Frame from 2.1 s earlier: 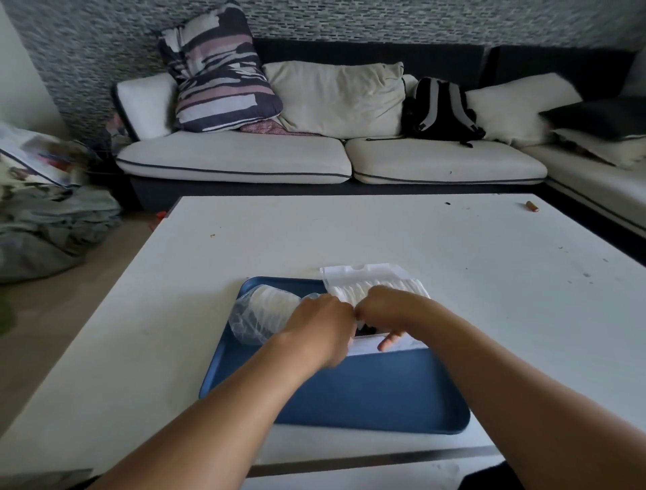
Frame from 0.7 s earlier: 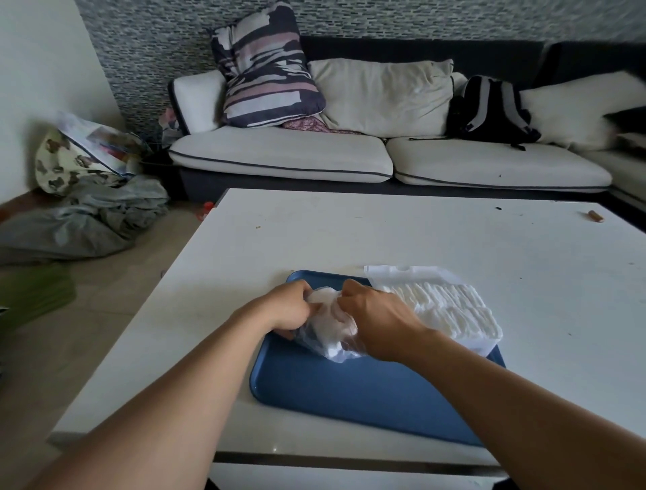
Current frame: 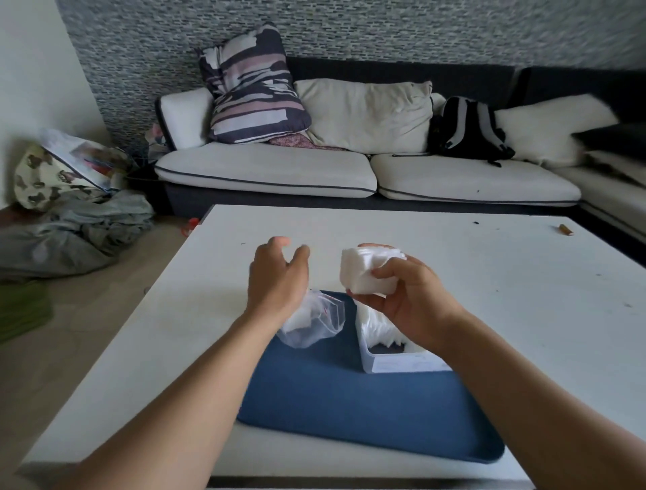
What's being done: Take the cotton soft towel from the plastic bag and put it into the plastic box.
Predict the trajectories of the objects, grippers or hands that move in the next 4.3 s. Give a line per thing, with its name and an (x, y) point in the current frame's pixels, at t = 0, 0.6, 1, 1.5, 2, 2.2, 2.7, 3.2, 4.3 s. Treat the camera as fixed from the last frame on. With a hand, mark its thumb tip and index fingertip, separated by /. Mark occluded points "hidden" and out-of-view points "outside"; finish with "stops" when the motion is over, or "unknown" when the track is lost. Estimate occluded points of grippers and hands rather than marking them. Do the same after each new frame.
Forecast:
stack of white cotton towels: (370, 270) (362, 280) (368, 299) (358, 279) (362, 291) (356, 283) (353, 289) (416, 294) (384, 333)
left hand: (302, 243)/(292, 243) (349, 231)/(381, 253) (393, 271)/(403, 293) (394, 289)/(398, 282) (373, 325)/(385, 304) (365, 243)/(375, 264) (341, 264)/(365, 272) (382, 294)/(369, 271) (385, 362)/(378, 355)
right hand: (377, 274)/(354, 254) (368, 246)/(352, 248) (398, 217)/(346, 239) (334, 327)/(347, 229) (379, 316)/(338, 270) (369, 294)/(347, 274) (343, 311)/(335, 253) (396, 291)/(399, 289) (392, 331)/(387, 345)

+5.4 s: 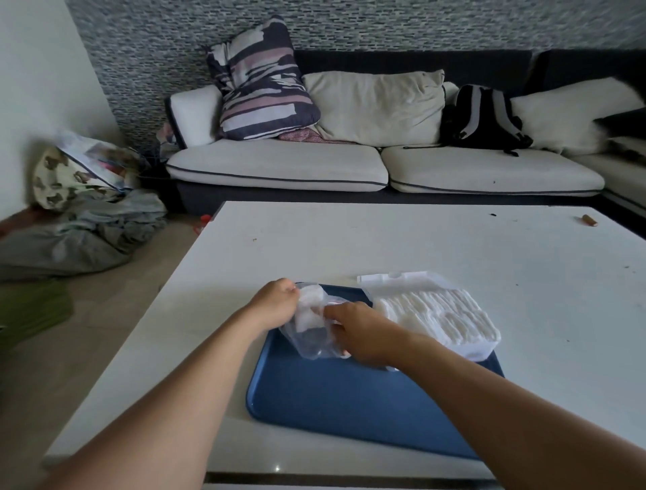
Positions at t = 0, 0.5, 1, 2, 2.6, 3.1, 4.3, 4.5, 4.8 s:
clear plastic bag: (315, 325) (321, 318) (330, 306) (353, 348) stops
stack of white cotton towels: (311, 308) (327, 313) (336, 307) (380, 260) (369, 251) (372, 264) (386, 280) (391, 274) (390, 286)
left hand: (293, 291)/(296, 305) (306, 293)/(323, 301) (301, 293)/(322, 291) (361, 205)/(388, 230) (344, 211)/(372, 229) (353, 216)/(376, 241) (409, 256)/(416, 275) (421, 265)/(421, 270) (412, 299)/(415, 284)
right hand: (335, 324)/(317, 322) (343, 320)/(332, 304) (342, 314)/(343, 300) (351, 279)/(376, 243) (343, 291)/(379, 214) (376, 261)/(366, 248) (356, 330)/(370, 226) (354, 317)/(361, 232) (375, 341)/(359, 246)

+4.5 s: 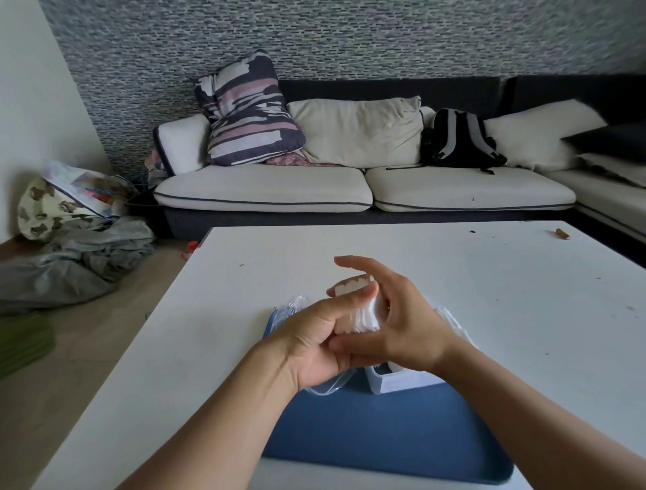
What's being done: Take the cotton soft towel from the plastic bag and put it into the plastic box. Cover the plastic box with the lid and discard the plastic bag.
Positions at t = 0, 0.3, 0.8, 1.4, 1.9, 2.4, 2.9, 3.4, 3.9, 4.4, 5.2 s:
white plastic box with hinged lid: (408, 372) (408, 372) (408, 372) (408, 372) (408, 372) (408, 372) (421, 347) (413, 349) (403, 356) (402, 350) (401, 349)
stack of white cotton towels: (357, 307) (358, 316) (356, 305) (375, 291) (371, 309) (395, 340) (373, 345) (380, 346) (369, 358) hidden hidden
left hand: (391, 294)/(394, 297) (386, 325)/(391, 308) (315, 245)/(349, 265) (360, 272)/(375, 285) (364, 280)/(387, 285) (370, 349)/(363, 353) (383, 366)/(365, 377) (366, 354)/(366, 373) (352, 356)/(345, 375) (387, 339)/(375, 304) (346, 300)/(337, 313)
right hand: (334, 344)/(338, 261) (355, 366)/(337, 274) (356, 317)/(344, 280) (356, 264)/(349, 279) (347, 310)/(357, 277) (393, 345)/(401, 345) (383, 358)/(395, 323) (370, 345)/(389, 329) (381, 325)/(376, 315) (393, 328)/(396, 304) (440, 306)/(428, 333)

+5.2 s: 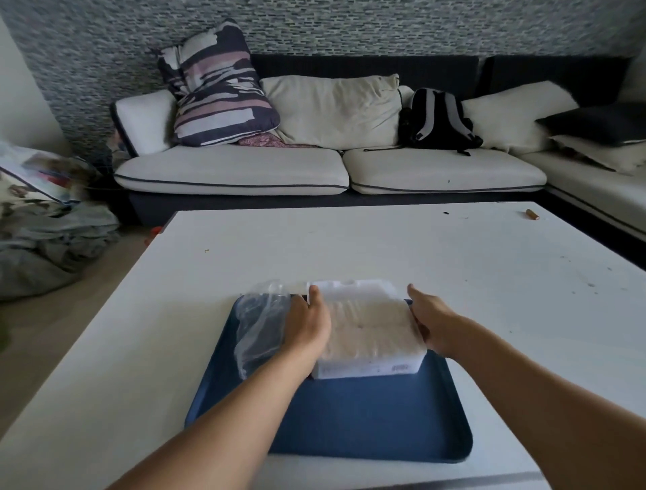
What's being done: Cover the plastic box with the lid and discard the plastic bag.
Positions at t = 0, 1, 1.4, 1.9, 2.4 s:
clear plastic bag: (260, 330) (260, 330) (252, 348) (602, 380) outside
white plastic box with hinged lid: (365, 333) (355, 344) (347, 336) stops
left hand: (310, 284)/(303, 298) (345, 326)/(339, 295) (245, 327)/(233, 320) (510, 359)/(523, 348) outside
right hand: (409, 288)/(397, 316) (355, 325)/(349, 292) (326, 279)/(323, 291) (549, 343)/(554, 363) outside

